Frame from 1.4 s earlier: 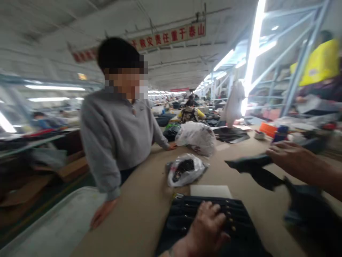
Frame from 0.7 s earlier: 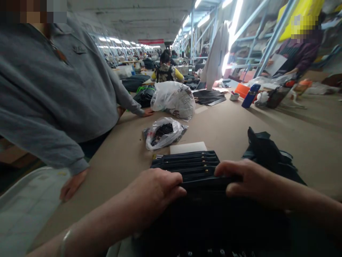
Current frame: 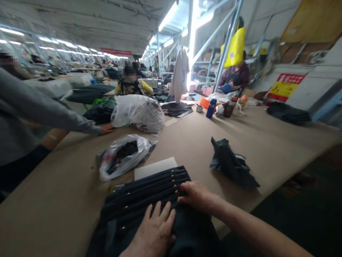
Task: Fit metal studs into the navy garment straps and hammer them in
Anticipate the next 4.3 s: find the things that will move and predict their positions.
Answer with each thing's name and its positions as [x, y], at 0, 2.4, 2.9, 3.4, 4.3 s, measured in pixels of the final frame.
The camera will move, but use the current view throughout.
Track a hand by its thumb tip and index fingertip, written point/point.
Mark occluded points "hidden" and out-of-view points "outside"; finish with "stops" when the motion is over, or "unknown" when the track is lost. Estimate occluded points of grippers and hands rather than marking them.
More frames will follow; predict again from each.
navy fabric panel with zipper: hidden hidden [193, 191] [190, 196] [168, 241]

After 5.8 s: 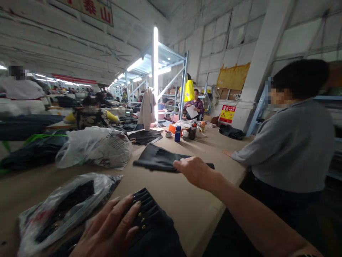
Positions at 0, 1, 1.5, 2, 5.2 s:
navy fabric panel with zipper: [163, 159] outside outside outside [102, 240]
left hand: [127, 234]/[136, 212] outside unknown
right hand: [183, 170]/[178, 170] [148, 232]/[153, 236] outside/[130, 253] outside [117, 207]/[116, 207]

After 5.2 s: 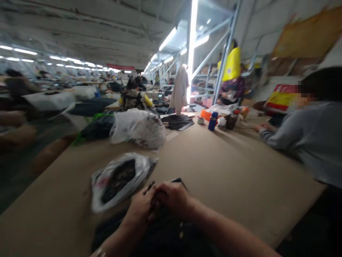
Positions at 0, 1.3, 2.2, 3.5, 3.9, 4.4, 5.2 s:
handful of small black and metal fittings: [150, 190] [164, 182] [159, 183] [155, 177] [158, 180] [162, 182] [163, 185]
left hand: [159, 183]/[157, 191] [166, 185]/[164, 187] [161, 186]/[159, 188] [165, 173]/[164, 182] [167, 181]/[164, 186] [168, 187]/[164, 190] [165, 192]/[164, 195]
right hand: [157, 195]/[155, 193] [172, 184]/[171, 186] [172, 184]/[169, 185] [168, 178]/[167, 177] [167, 183]/[167, 182] [170, 189]/[172, 190] [176, 191]/[173, 194]

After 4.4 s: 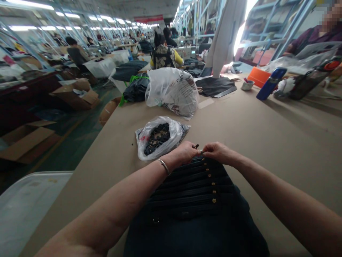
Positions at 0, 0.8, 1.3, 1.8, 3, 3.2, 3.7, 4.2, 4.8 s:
handful of small black and metal fittings: [195, 148] [195, 151] [191, 152] [192, 154] [198, 157] [198, 157] [192, 157] [200, 158] [202, 162]
left hand: [200, 154]/[196, 156] [197, 157]/[196, 160] [193, 157]/[190, 160] [202, 161]/[197, 163] [199, 164]/[197, 167] [200, 165]/[198, 168] [194, 162]/[195, 163] [206, 165]/[206, 166] [208, 166]/[202, 168]
right hand: [203, 156]/[204, 157] [208, 159]/[204, 161] [208, 157]/[205, 158] [199, 155]/[200, 156] [210, 164]/[207, 165] [210, 164]/[207, 166] [205, 160]/[203, 160] [205, 163]/[205, 161] [208, 168]/[211, 167]

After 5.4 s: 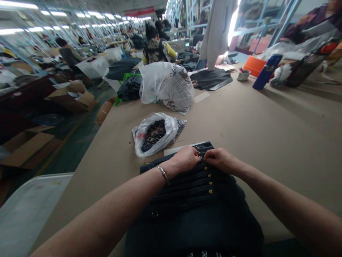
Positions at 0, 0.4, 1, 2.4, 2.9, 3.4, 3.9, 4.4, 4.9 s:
handful of small black and metal fittings: [198, 155] [198, 156] [183, 156] [200, 166] [200, 165] [194, 161] [191, 171] [201, 173] [204, 171]
left hand: [197, 160]/[196, 162] [197, 161]/[196, 163] [190, 139]/[191, 141] [200, 167]/[198, 172] [199, 165]/[198, 170] [199, 157]/[195, 167] [195, 150]/[198, 165] [208, 171]/[203, 177] [205, 175]/[201, 179]
right hand: [208, 161]/[206, 163] [209, 162]/[207, 164] [190, 163]/[190, 163] [210, 168]/[207, 170] [210, 167]/[208, 169] [205, 163]/[205, 166] [192, 173]/[190, 174] [208, 172]/[207, 173] [215, 174]/[212, 177]

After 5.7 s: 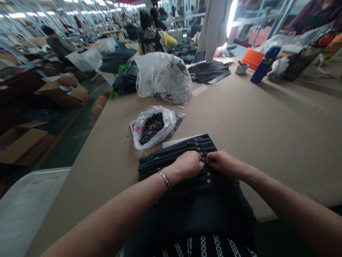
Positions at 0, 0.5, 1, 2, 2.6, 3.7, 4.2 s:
left hand: [202, 164]/[200, 169] [203, 165]/[201, 169] [200, 159]/[194, 166] [211, 159]/[207, 167] [205, 171]/[203, 174] [204, 162]/[198, 166] [194, 141]/[200, 154]
right hand: [212, 164]/[210, 167] [211, 165]/[210, 165] [210, 162]/[209, 163] [209, 159]/[210, 161] [212, 170]/[208, 172] [209, 169]/[208, 169] [180, 172]/[185, 167]

